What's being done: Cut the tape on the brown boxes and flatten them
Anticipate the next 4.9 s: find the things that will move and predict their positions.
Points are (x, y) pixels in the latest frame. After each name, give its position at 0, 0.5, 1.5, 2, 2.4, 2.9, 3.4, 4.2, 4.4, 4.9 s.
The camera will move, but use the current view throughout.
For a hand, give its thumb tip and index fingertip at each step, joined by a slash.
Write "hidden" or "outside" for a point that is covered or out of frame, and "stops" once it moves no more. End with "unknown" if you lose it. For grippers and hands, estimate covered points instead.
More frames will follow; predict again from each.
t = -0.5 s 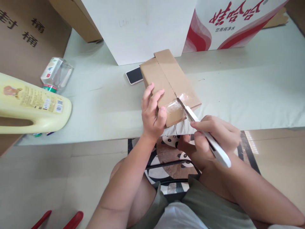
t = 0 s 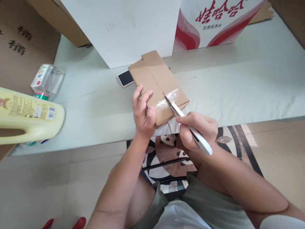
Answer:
small brown cardboard box: (159, 88) (159, 87) (141, 87) (152, 91) (152, 90) (155, 93) (149, 108) (140, 100) (140, 102) (205, 51)
white utility knife: (189, 125) (198, 132) (188, 100) stops
left hand: (150, 109)/(154, 92) (150, 109)/(152, 91) (95, 103)/(114, 94) (121, 102)/(120, 101) (123, 102)/(122, 102) (119, 103)/(122, 105) unknown
right hand: (183, 123)/(177, 128) (190, 128)/(184, 132) (176, 117)/(170, 106) (168, 115)/(173, 104) (170, 111)/(181, 97) (195, 96)/(190, 105) (195, 99)/(191, 106) (186, 98)/(184, 97) (179, 104)/(181, 104) unknown

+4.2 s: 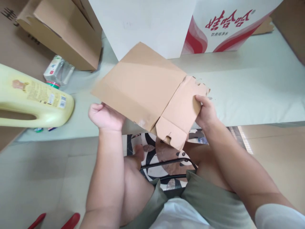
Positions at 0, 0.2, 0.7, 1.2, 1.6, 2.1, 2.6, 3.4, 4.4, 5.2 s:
small brown cardboard box: (150, 94) (149, 96) (214, 54) outside outside hidden hidden hidden hidden hidden
small brown cardboard box: (64, 33) (64, 33) (64, 33) (64, 33) (64, 33) (64, 33) (70, 41) (146, 101) (162, 100) (165, 100)
left hand: (105, 94)/(114, 92) (106, 90)/(110, 91) (123, 94)/(128, 95) (127, 91)/(131, 95) (111, 96)/(118, 100) (96, 97)/(102, 99) (82, 100)/(86, 101) (81, 104)/(90, 93) (121, 88)/(127, 84) (134, 94)/(138, 92)
right hand: (194, 96)/(191, 95) (188, 100)/(188, 102) unknown

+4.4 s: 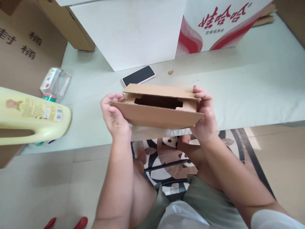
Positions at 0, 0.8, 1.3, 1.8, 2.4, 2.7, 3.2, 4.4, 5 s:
white utility knife: (190, 103) (190, 103) (190, 103) (190, 103) (190, 103) (188, 101) (256, 70) (192, 124) (186, 127)
small brown cardboard box: (157, 107) (162, 105) (150, 80) (164, 90) (151, 107) (151, 108) (167, 113) (172, 117) (173, 116)
left hand: (108, 105)/(117, 97) (125, 106)/(130, 104) (120, 101)/(123, 102) (148, 106)/(152, 109) (139, 111)/(139, 94) (138, 112)/(141, 98) (154, 117)/(158, 102) (161, 119)/(167, 105) (159, 118)/(168, 106)
right hand: (200, 111)/(193, 94) (203, 105)/(191, 89) (187, 127)/(196, 88) (185, 121)/(182, 97) (173, 124)/(162, 111) (186, 104)/(185, 95) (226, 78)/(249, 59) (174, 120)/(176, 130) (167, 121)/(170, 132)

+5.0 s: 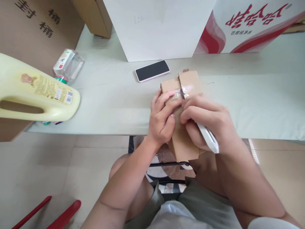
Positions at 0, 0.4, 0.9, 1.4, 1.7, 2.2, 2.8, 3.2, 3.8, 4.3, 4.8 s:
white utility knife: (203, 127) (207, 123) (214, 128) (207, 130) (231, 121) (245, 128) (194, 124) (200, 129) (235, 104) (213, 97) (213, 97)
small brown cardboard box: (182, 116) (183, 116) (183, 116) (183, 116) (184, 116) (186, 115) (186, 114) (187, 115) (178, 105) (174, 97) (173, 93)
left hand: (175, 114)/(184, 103) (174, 115)/(184, 103) (174, 115)/(184, 103) (173, 114)/(184, 103) (173, 115)/(183, 101) (175, 115)/(184, 101) (177, 114)/(182, 108) (178, 114)/(182, 106) (160, 106)/(162, 97) (143, 97)/(144, 93) (136, 94)/(140, 86)
right hand: (185, 118)/(187, 129) (190, 118)/(190, 126) (193, 122)/(197, 130) (189, 124)/(191, 133) (201, 116)/(211, 117) (211, 114)/(211, 109) (184, 122)/(180, 124) (185, 121)/(189, 131) (202, 113)/(205, 104) (196, 117)/(196, 101) (190, 116)/(194, 109)

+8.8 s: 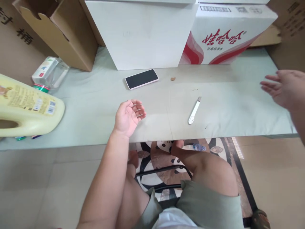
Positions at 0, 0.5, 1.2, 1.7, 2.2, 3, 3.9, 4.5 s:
small brown cardboard box: (62, 33) (62, 33) (63, 41) (96, 72) (151, 107) (164, 109) (164, 112) (163, 112)
left hand: (131, 100)/(139, 104) (101, 107)/(112, 111) (65, 111)/(73, 114) (50, 119)/(57, 123) (90, 101)/(112, 103) (131, 102)/(128, 86) (131, 101)/(138, 100) (132, 102)/(140, 99)

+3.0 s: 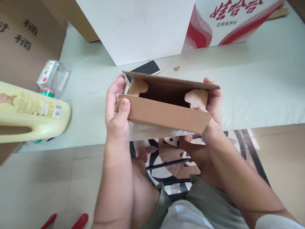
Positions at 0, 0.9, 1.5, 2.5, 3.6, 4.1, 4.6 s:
small brown cardboard box: (168, 103) (167, 107) (166, 107) (149, 93) (170, 86) (183, 94) (177, 96)
left hand: (129, 100)/(124, 81) (131, 98)/(138, 96) (132, 99)/(139, 95) (109, 101)/(111, 94) (139, 97)/(149, 104) (165, 111)/(163, 107) (165, 117)/(171, 99)
right hand: (195, 107)/(205, 81) (216, 105)/(193, 104) (213, 108)/(189, 103) (190, 123)/(187, 97) (195, 118)/(197, 90) (203, 120)/(200, 98) (192, 122)/(189, 103)

